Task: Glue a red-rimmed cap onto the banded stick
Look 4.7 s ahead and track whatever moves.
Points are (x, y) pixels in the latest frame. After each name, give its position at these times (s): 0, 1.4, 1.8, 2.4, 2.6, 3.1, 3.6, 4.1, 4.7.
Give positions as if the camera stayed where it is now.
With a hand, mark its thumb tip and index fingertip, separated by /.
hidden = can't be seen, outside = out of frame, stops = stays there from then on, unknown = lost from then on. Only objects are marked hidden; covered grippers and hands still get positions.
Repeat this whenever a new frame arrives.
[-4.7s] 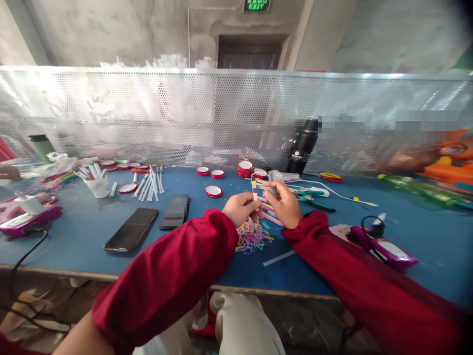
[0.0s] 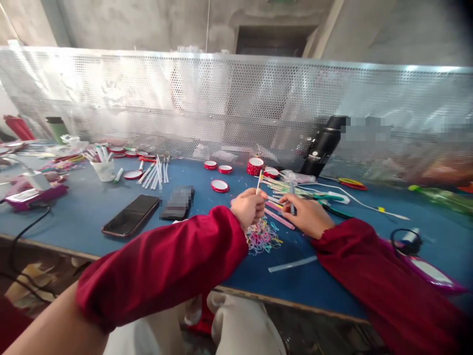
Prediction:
banded wooden stick: (259, 181) (235, 176) (234, 175) (232, 171) (230, 169) (233, 173) (240, 174) (246, 175) (252, 174)
gray marker pen: (292, 197) (303, 195) (294, 200) (284, 196) (272, 196) (268, 194) (314, 188) (307, 204) hidden
clear marker cap: hidden (253, 184) (252, 183) (256, 182) (253, 182) (254, 184) (299, 180) hidden hidden
left hand: (265, 203)/(264, 198) (250, 180)/(242, 190) (252, 180)/(243, 188) (255, 176)/(245, 184) (254, 175)/(242, 184) (254, 178)/(244, 186) unknown
right hand: (284, 211)/(280, 204) (311, 193)/(290, 185) (291, 200)/(286, 195) (278, 194)/(272, 188) (271, 197)/(263, 188) (270, 200)/(264, 187) (316, 195)/(307, 184) (306, 206)/(303, 202) (247, 195)/(248, 195)

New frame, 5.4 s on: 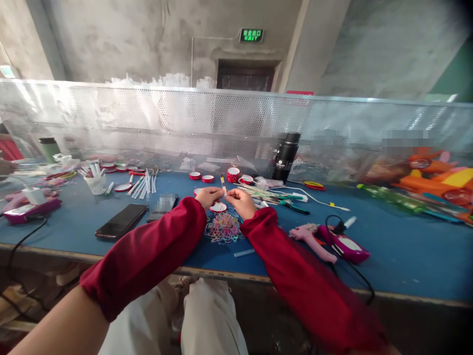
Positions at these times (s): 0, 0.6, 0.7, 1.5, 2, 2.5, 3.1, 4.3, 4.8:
banded wooden stick: (224, 187) (237, 184) (237, 184) (224, 187) (215, 185) (224, 187) (225, 192) (222, 187) (227, 185)
pink hot glue gun: (310, 239) (310, 239) (310, 239) (310, 239) (310, 239) (310, 239) (310, 239) (314, 200) (270, 197)
left hand: (225, 191)/(226, 193) (215, 193)/(215, 192) (215, 194)/(216, 194) (226, 194)/(224, 196) (221, 189)/(217, 192) (223, 196)/(221, 195) (227, 198)/(223, 198) (228, 194)/(225, 193) (232, 192)/(237, 193)
right hand: (226, 196)/(228, 196) (237, 192)/(237, 191) (236, 193)/(238, 192) (226, 197)/(230, 197) (245, 182)/(245, 185) (237, 188)/(240, 190) (305, 197)/(307, 201) (301, 213)/(298, 206) (248, 199)/(256, 196)

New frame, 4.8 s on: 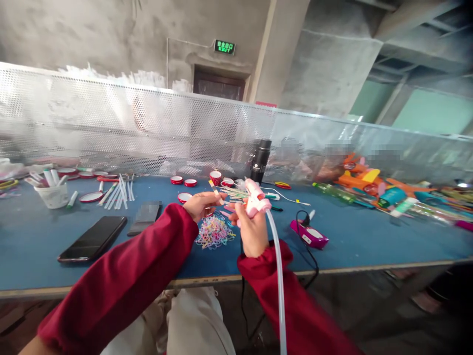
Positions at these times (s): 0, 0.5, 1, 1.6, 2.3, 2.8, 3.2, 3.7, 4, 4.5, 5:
banded wooden stick: (214, 189) (221, 194) (218, 202) (217, 207) (218, 211) stops
pink hot glue gun: (256, 199) (248, 200) (244, 209) (251, 230) (246, 229) stops
right hand: (237, 203)/(242, 199) (227, 204)/(234, 199) (230, 213)/(232, 212) (250, 242)/(239, 247) (245, 238)/(235, 247) (244, 237)/(236, 249) (244, 237)/(236, 250) (243, 237)/(240, 255) (244, 238)/(242, 258) (244, 239)/(243, 259) (243, 240)/(243, 262)

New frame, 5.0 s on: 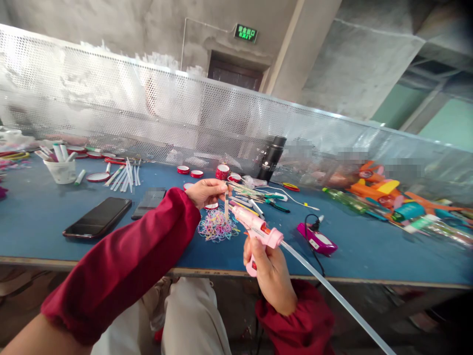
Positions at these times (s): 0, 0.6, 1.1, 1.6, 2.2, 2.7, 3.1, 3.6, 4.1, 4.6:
pink hot glue gun: (256, 228) (255, 232) (255, 236) (261, 235) (258, 228) (258, 230) (257, 235) (257, 240) (291, 237) (279, 228)
right hand: (253, 237)/(250, 259) (253, 241)/(251, 262) (252, 245)/(252, 269) (263, 245)/(247, 244) (259, 237)/(246, 245) (258, 240)/(250, 256) (257, 244)/(251, 263) (257, 250)/(252, 267) (291, 249)/(280, 247) (285, 240)/(287, 232)

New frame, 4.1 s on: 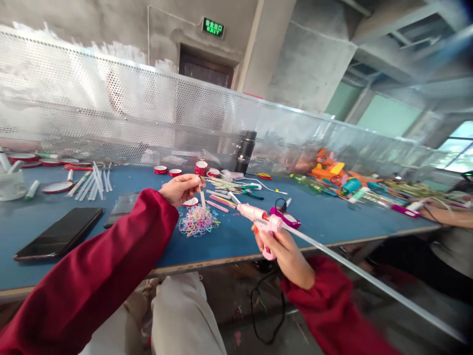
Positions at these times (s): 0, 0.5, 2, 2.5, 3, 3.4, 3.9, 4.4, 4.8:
banded wooden stick: (202, 197) (201, 194) (199, 199) (220, 178) (223, 178) (218, 181) (212, 186) (209, 189) (208, 189)
red-rimmed white cap: (190, 202) (190, 202) (190, 202) (190, 202) (197, 194) (205, 185) (209, 192) stops
left hand: (201, 180)/(203, 181) (200, 180)/(201, 180) (196, 179)/(204, 184) (184, 197)/(181, 198) unknown
right hand: (260, 230)/(253, 231) (260, 224)/(261, 217) (200, 191)/(196, 195) (223, 173)/(219, 177) (225, 174)/(222, 176) (220, 176)/(219, 177) (214, 176)/(213, 178) (208, 179)/(207, 182) (208, 179)/(207, 184)

